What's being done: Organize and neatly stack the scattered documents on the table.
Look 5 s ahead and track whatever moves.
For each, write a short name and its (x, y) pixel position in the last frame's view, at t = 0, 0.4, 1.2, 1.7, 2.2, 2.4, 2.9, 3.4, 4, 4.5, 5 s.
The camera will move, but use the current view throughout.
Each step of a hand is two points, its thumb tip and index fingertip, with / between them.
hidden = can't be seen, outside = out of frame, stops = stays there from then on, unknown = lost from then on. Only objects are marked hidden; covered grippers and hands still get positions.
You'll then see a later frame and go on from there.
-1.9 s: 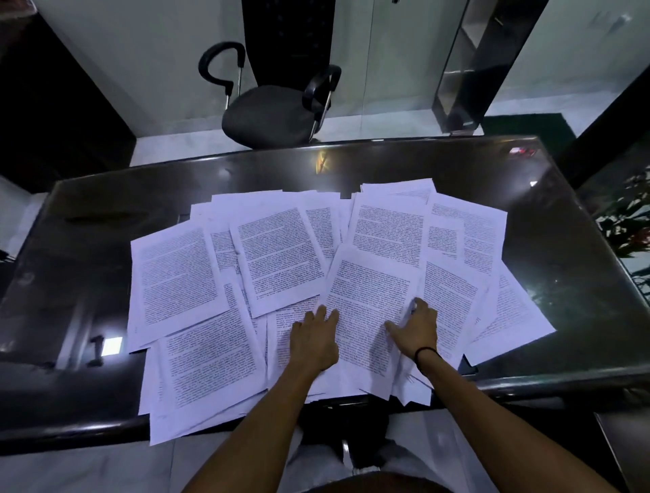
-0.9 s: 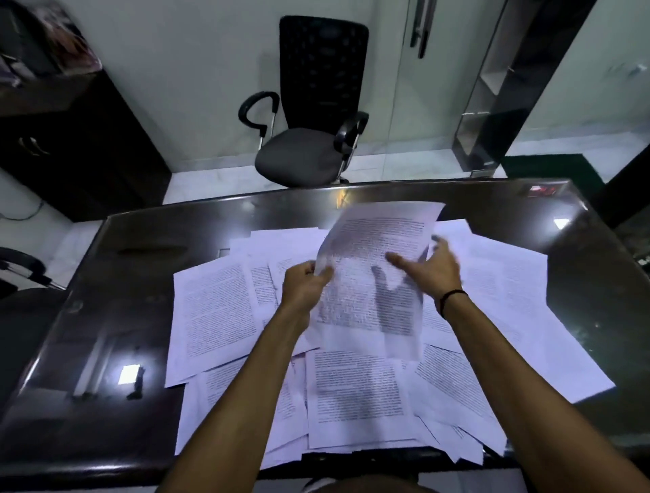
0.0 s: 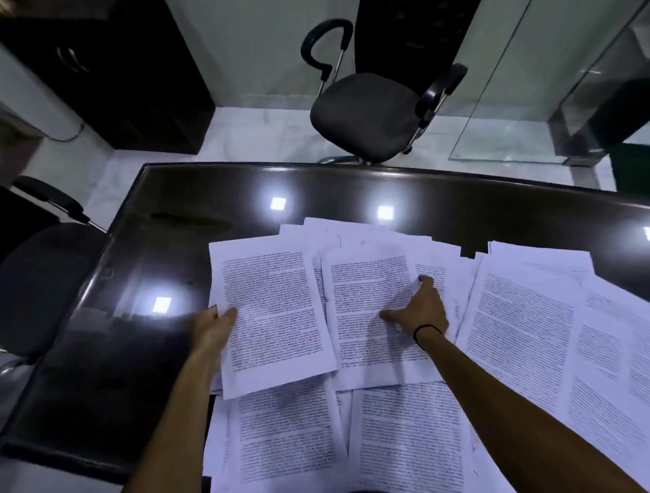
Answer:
stack of printed sheets: (272, 313) (262, 305) (336, 342) (282, 390) (197, 357) (185, 359) (179, 353) (194, 361) (215, 297) (203, 360) (165, 387)
printed paper sheet: (374, 315) (384, 308) (338, 334) (277, 396) (189, 358) (176, 360) (166, 358) hidden hidden hidden hidden
printed paper sheet: (251, 305) (251, 305) (251, 305) (251, 305) (251, 305) (251, 305) (288, 300) (273, 292) (221, 274) (213, 340) (174, 366)
printed paper sheet: (286, 432) (286, 432) (286, 432) (286, 432) (286, 432) (286, 432) (286, 432) (286, 432) (286, 432) (286, 432) (285, 399)
left hand: (236, 310)/(238, 307) (220, 297)/(222, 294) (291, 351)/(301, 337) (225, 398)/(232, 390) (140, 366)/(146, 360) (125, 366)/(132, 360) (128, 345)/(133, 347) (198, 306)/(211, 300) (130, 319)/(130, 301) (144, 389)/(146, 378) (99, 416)/(106, 402)
right hand: (380, 311)/(418, 282) (414, 288)/(417, 287) (349, 318)/(395, 271) (313, 375)/(324, 351) (262, 337)/(297, 297) (265, 342)/(298, 299) (294, 299)/(297, 296) (272, 280)/(266, 275) (235, 317)/(252, 288) (269, 383)/(301, 343) (315, 358)/(319, 358)

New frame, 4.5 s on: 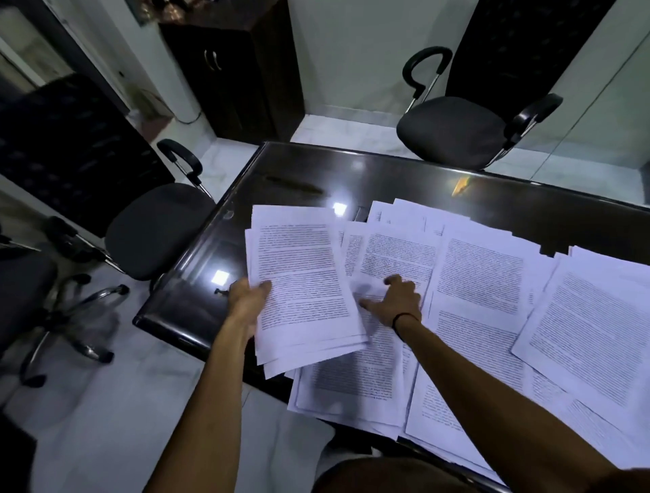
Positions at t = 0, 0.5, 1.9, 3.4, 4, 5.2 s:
stack of printed sheets: (303, 287) (267, 303) (265, 331) (344, 264) (383, 312) (419, 316)
printed paper sheet: (305, 280) (268, 295) hidden hidden hidden hidden
printed paper sheet: (355, 361) (366, 330) (268, 338) hidden hidden hidden
printed paper sheet: hidden hidden (364, 356) (345, 261) (384, 310) hidden
printed paper sheet: (469, 376) (469, 376) (469, 376) (469, 376) (469, 376) (451, 324)
left hand: (269, 286)/(272, 279) (234, 298)/(236, 293) (235, 313)/(235, 304) (305, 239)/(290, 232) (355, 293)/(353, 282) (406, 274)/(409, 269)
right hand: (360, 309)/(387, 288) (398, 302)/(400, 304) (320, 314)/(327, 295) (376, 254)/(376, 250) (468, 356)/(503, 351) (425, 272)/(407, 275)

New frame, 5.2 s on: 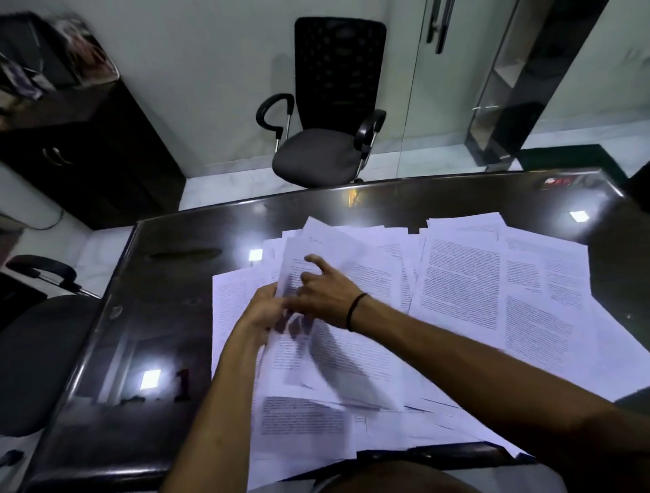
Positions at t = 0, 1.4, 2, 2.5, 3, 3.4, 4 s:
stack of printed sheets: (325, 330) (370, 277) (332, 280) (376, 318) (416, 317) (430, 315) (401, 298)
printed paper sheet: (350, 325) (374, 266) (337, 268) hidden hidden hidden hidden
printed paper sheet: (461, 283) (449, 273) (417, 263) (377, 314) (413, 314) (426, 312) (396, 296)
printed paper sheet: (536, 341) (536, 341) (536, 341) (536, 341) (536, 341) (547, 347) (505, 318)
left hand: (299, 298)/(301, 293) (339, 254)/(330, 251) (314, 258)/(310, 251) (345, 283)/(341, 279) (394, 293)/(382, 287) (407, 288)/(396, 281) (400, 269)/(393, 267)
right hand: (309, 291)/(298, 299) (476, 280)/(486, 279) (449, 271)/(440, 264) (407, 307)/(408, 292) (519, 354)/(564, 343) (561, 352)/(570, 348) (525, 312)/(517, 304)

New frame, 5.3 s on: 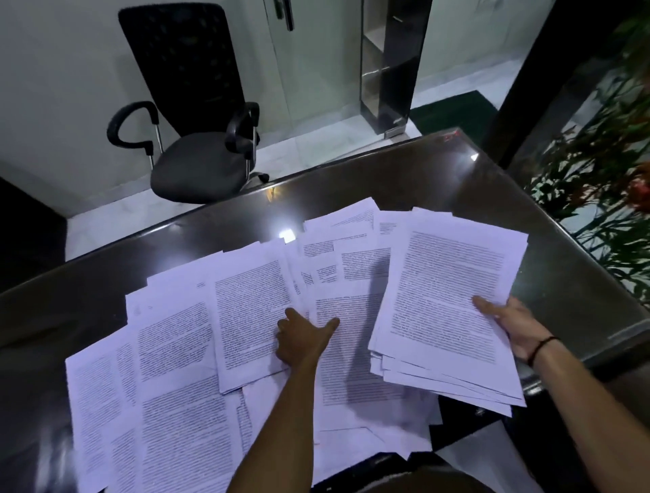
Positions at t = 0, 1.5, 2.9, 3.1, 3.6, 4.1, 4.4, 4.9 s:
stack of printed sheets: (449, 305) (395, 304) (180, 384) (171, 380) (177, 386) (173, 399) (183, 365) (224, 379)
printed paper sheet: (450, 300) (395, 299) hidden hidden hidden hidden hidden hidden
printed paper sheet: (254, 313) (289, 294) (187, 379) (179, 377) (184, 380) (180, 390) (190, 356) (228, 370)
left hand: (341, 317)/(297, 317) (249, 271)/(252, 274) (137, 391)/(135, 380) (128, 386)/(125, 374) (133, 394)/(128, 381) (128, 411)/(124, 397) (132, 370)/(136, 357) (186, 380)/(188, 364)
right hand: (472, 303)/(464, 292) (404, 295)/(396, 275) (253, 322)/(265, 296) (265, 328)/(291, 291) (274, 323)/(297, 296) (279, 308)/(281, 303) (252, 316)/(241, 307) (240, 351)/(244, 338)

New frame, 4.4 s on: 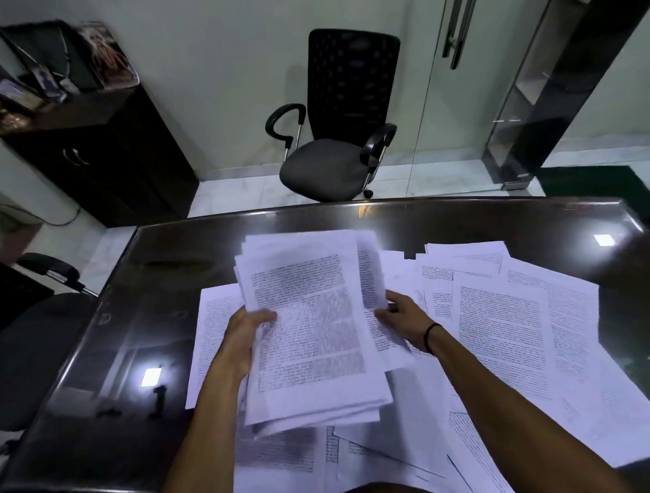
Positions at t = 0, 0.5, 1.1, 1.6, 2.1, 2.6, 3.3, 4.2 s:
stack of printed sheets: (311, 330) (339, 357) (318, 374) (275, 346) (376, 366) (404, 349) (414, 338) (430, 308)
printed paper sheet: (310, 325) (339, 352) (318, 369) (275, 344) hidden hidden hidden hidden
sheet with one paragraph: hidden (427, 349) (427, 349) (401, 358) (379, 362) (411, 342) (420, 330) (438, 307)
printed paper sheet: (503, 338) (503, 338) (503, 338) (503, 338) (503, 338) (503, 338) (492, 349) (499, 301)
left hand: (275, 317)/(276, 308) (307, 345)/(307, 331) (284, 362)/(281, 352) (244, 331)/(242, 315) (332, 320)/(344, 325) (374, 312)/(366, 305) (386, 305)/(378, 296) (385, 275)/(383, 275)
right hand: (377, 312)/(367, 300) (367, 338)/(365, 328) (418, 384)/(453, 363) (430, 341)/(427, 340) (406, 347)/(407, 329) (477, 322)/(483, 311) (484, 294)/(483, 275) (505, 223)/(488, 228)

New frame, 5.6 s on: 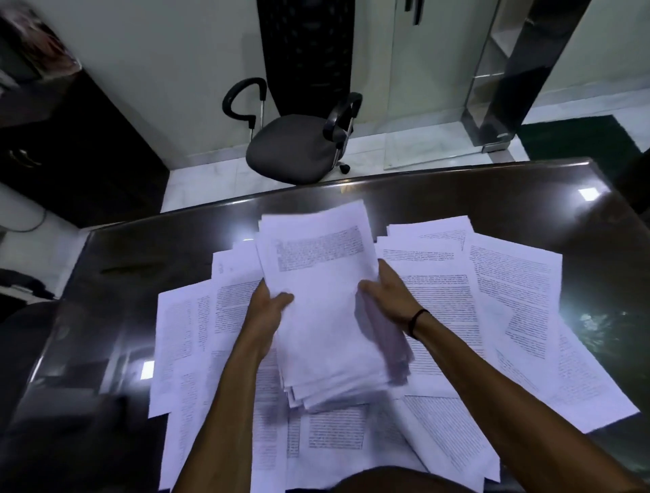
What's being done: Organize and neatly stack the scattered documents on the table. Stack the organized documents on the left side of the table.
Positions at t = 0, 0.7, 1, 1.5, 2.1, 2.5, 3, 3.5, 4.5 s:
stack of printed sheets: (327, 305) (268, 342) (265, 341) (263, 334) (270, 314) (176, 365) (35, 415) (38, 422) (40, 424)
left hand: (291, 295)/(287, 275) (206, 296)/(225, 322) (219, 294)/(226, 302) (197, 301)/(223, 292) (233, 329)/(231, 312) (146, 385)/(141, 356) (17, 430)/(24, 408) (18, 431)/(21, 426) (203, 376)/(200, 373)
right hand: (362, 283)/(360, 269) (311, 277)/(325, 280) (310, 259)/(324, 280) (289, 288)/(309, 272) (312, 303)/(307, 283) (220, 331)/(214, 317) (103, 388)/(101, 381) (83, 405)/(99, 399) (241, 393)/(253, 380)

